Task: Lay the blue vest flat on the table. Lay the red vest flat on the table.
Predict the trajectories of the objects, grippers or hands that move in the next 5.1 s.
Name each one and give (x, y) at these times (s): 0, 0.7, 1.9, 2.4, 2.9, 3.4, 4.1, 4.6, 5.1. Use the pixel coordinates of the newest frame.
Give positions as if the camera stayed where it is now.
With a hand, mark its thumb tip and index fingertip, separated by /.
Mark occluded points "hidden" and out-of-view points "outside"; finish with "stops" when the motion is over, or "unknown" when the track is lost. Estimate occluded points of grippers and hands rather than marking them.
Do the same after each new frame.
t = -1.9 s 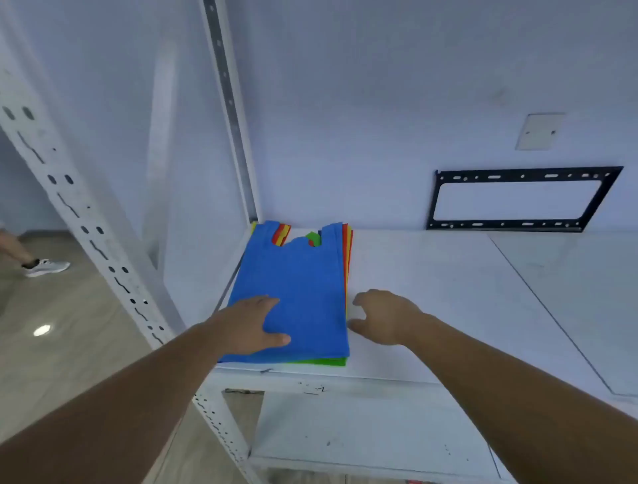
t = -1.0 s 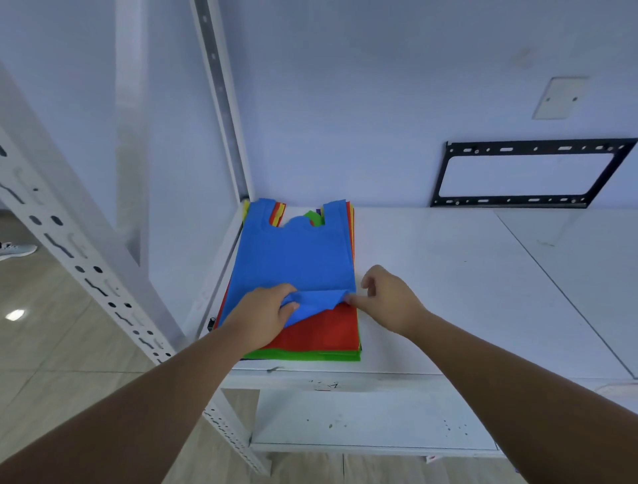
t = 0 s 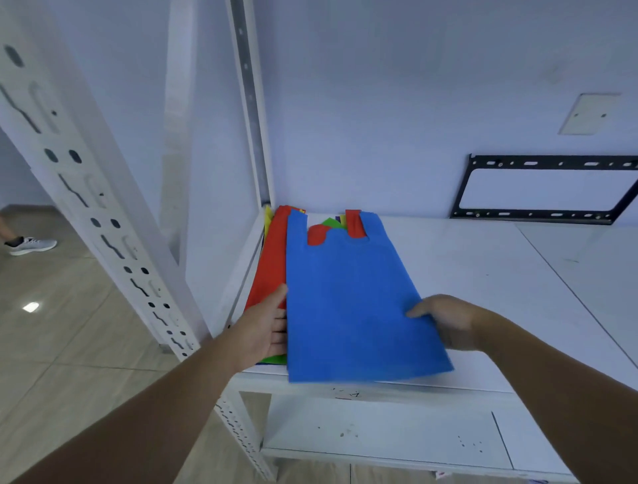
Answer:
blue vest-shaped bag: (351, 304) (452, 286) (462, 299) stops
red vest-shaped bag: (271, 269) (271, 269) (308, 275) (314, 279) (342, 268) (350, 293) (536, 228) (570, 309) (575, 302)
left hand: (290, 286)/(305, 314) (401, 283)/(392, 291) (342, 319)/(331, 321) (351, 304)/(344, 325) (305, 283)/(289, 310) (304, 286)/(305, 297) (512, 223)/(506, 226) (550, 305)/(536, 310) (530, 307)/(495, 276)
right hand: (409, 317)/(397, 317) (513, 291)/(510, 301) (367, 315)/(382, 310) (360, 281)/(345, 309) (404, 288)/(396, 287) (402, 299)/(403, 313) outside/(629, 246) outside (589, 301)/(587, 284)

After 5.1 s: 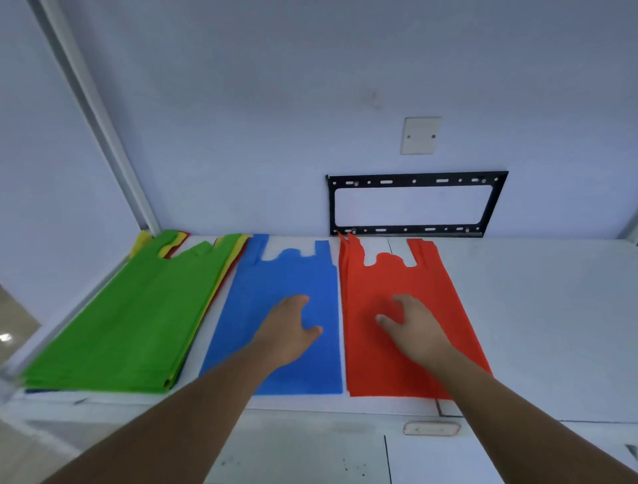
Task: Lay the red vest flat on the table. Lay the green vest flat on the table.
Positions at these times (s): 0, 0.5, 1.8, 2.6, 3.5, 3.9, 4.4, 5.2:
green vest-shaped bag: (138, 314) (138, 314) (142, 298) (152, 300) (205, 306) (366, 317) (476, 299) (570, 332)
left hand: (320, 323)/(303, 293) (159, 354)/(155, 309) (124, 332)/(105, 346) (15, 312)/(76, 327) (140, 313)/(143, 316) (307, 310)/(309, 315) (412, 291)/(413, 301) (498, 350)/(491, 353)
right hand: (378, 314)/(393, 297) (211, 333)/(212, 332) (173, 328)/(175, 350) (193, 331)/(188, 328) (258, 321)/(264, 328) (444, 339)/(442, 351) (539, 313)/(536, 331) (628, 367)/(623, 378)

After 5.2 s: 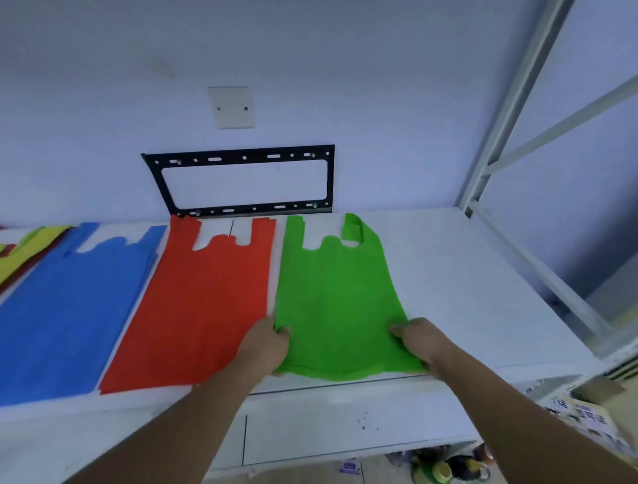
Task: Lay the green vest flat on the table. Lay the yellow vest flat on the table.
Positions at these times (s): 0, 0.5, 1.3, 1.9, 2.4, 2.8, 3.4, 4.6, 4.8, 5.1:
green vest-shaped bag: (339, 304) (338, 288) stops
yellow vest-shaped bag: (28, 250) (28, 250) (28, 250) (28, 250) (28, 250) outside outside (23, 300) (115, 297) (214, 301)
left hand: (286, 327)/(286, 330) (295, 318)/(280, 305) outside outside outside outside outside outside (21, 293)/(14, 316) (133, 294)/(124, 314)
right hand: (393, 330)/(392, 341) (385, 304)/(404, 302) (80, 364)/(111, 322) outside outside outside outside (66, 321)/(70, 338) (148, 323)/(150, 346) (258, 332)/(254, 360)

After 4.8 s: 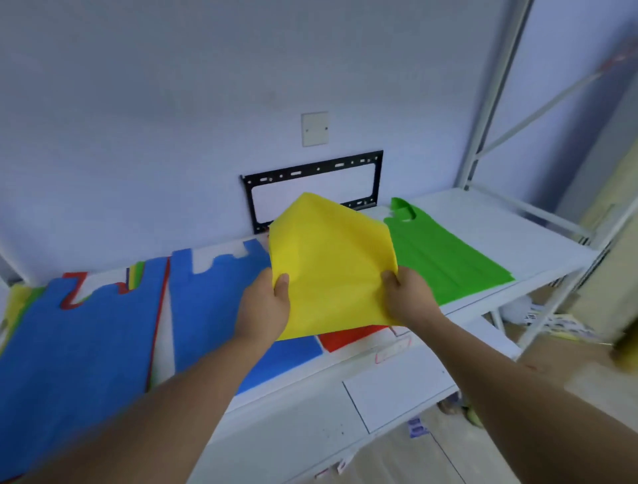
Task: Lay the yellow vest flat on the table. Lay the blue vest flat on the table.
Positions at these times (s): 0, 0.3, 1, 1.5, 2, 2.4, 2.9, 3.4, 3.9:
yellow vest-shaped bag: (332, 269) (399, 257) (450, 190) (493, 212) (500, 226) stops
left hand: (283, 274)/(276, 295) (361, 257)/(354, 275) (431, 175)/(424, 185) (482, 215)/(482, 226) (486, 234)/(481, 242) (465, 250)/(440, 237) (393, 294)/(359, 280) (266, 362)/(227, 347) (187, 388)/(133, 364)
right hand: (388, 271)/(391, 287) (457, 260)/(462, 277) (493, 180)/(494, 191) (536, 210)/(534, 218) (542, 223)/(543, 223) (494, 233)/(486, 224) (432, 268)/(417, 248) (316, 319)/(315, 303) (219, 328)/(227, 311)

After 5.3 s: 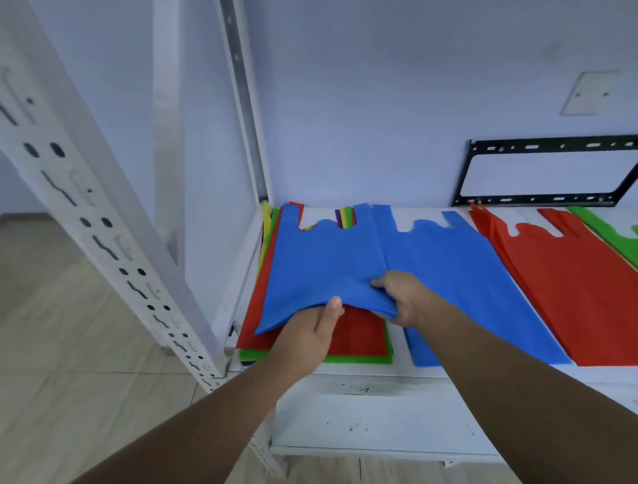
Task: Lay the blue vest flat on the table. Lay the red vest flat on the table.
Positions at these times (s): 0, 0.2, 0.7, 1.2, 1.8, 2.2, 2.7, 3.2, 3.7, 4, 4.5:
blue vest-shaped bag: (324, 271) (340, 268) (369, 261) (470, 240) (461, 280) stops
red vest-shaped bag: (354, 334) (354, 334) (354, 334) (354, 334) (354, 334) (354, 334) (306, 280) (298, 269) (310, 265) (327, 287) (336, 303)
left hand: (336, 296)/(345, 312) (265, 259)/(295, 277) (321, 258)/(321, 271) (417, 244)/(413, 252) (413, 287)/(399, 286) (365, 349)/(352, 302) (341, 326)/(335, 313) (330, 312)/(334, 293) (340, 334)/(342, 336) (278, 277)/(297, 290) (296, 314)/(295, 328)
right hand: (370, 289)/(365, 285) (393, 293)/(390, 297) (429, 258)/(429, 271) (529, 255)/(540, 268) (500, 273)/(506, 268) (401, 312)/(397, 324) (391, 321)/(376, 325) (382, 306)/(378, 316) (362, 279)/(356, 278) (387, 307)/(379, 314) (368, 269)/(373, 284)

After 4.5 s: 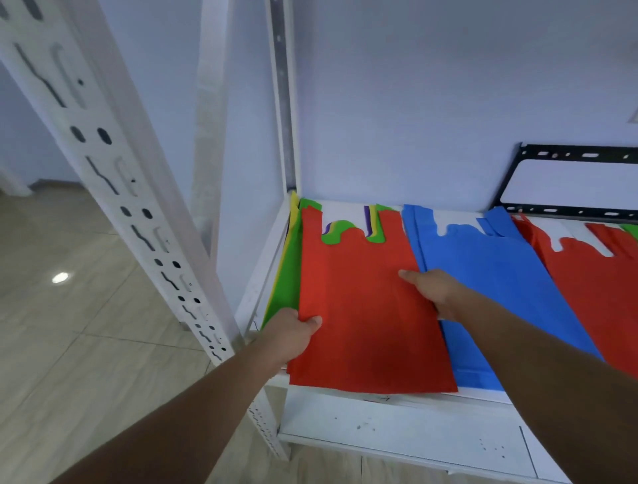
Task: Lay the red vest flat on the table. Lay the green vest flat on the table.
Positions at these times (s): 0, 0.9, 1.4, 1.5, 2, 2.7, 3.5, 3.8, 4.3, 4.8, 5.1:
red vest-shaped bag: (364, 309) (593, 313) outside outside (627, 326) (632, 318) stops
green vest-shaped bag: (287, 279) (287, 279) (287, 279) (287, 279) (287, 279) (287, 279) (287, 279) (330, 275) stops
left hand: (319, 313)/(316, 327) (552, 304)/(533, 324) outside outside (609, 324)/(603, 340) (603, 331)/(571, 307) (385, 382)/(378, 310) (367, 336)/(361, 318) (371, 328)/(366, 318) (359, 309)/(354, 309) (384, 324)/(378, 305)
right hand: (396, 273)/(399, 289) outside outside outside outside outside (418, 294)/(427, 307) (406, 298)/(414, 315) (382, 291)/(374, 311) (399, 267)/(396, 299) (375, 293)/(363, 302)

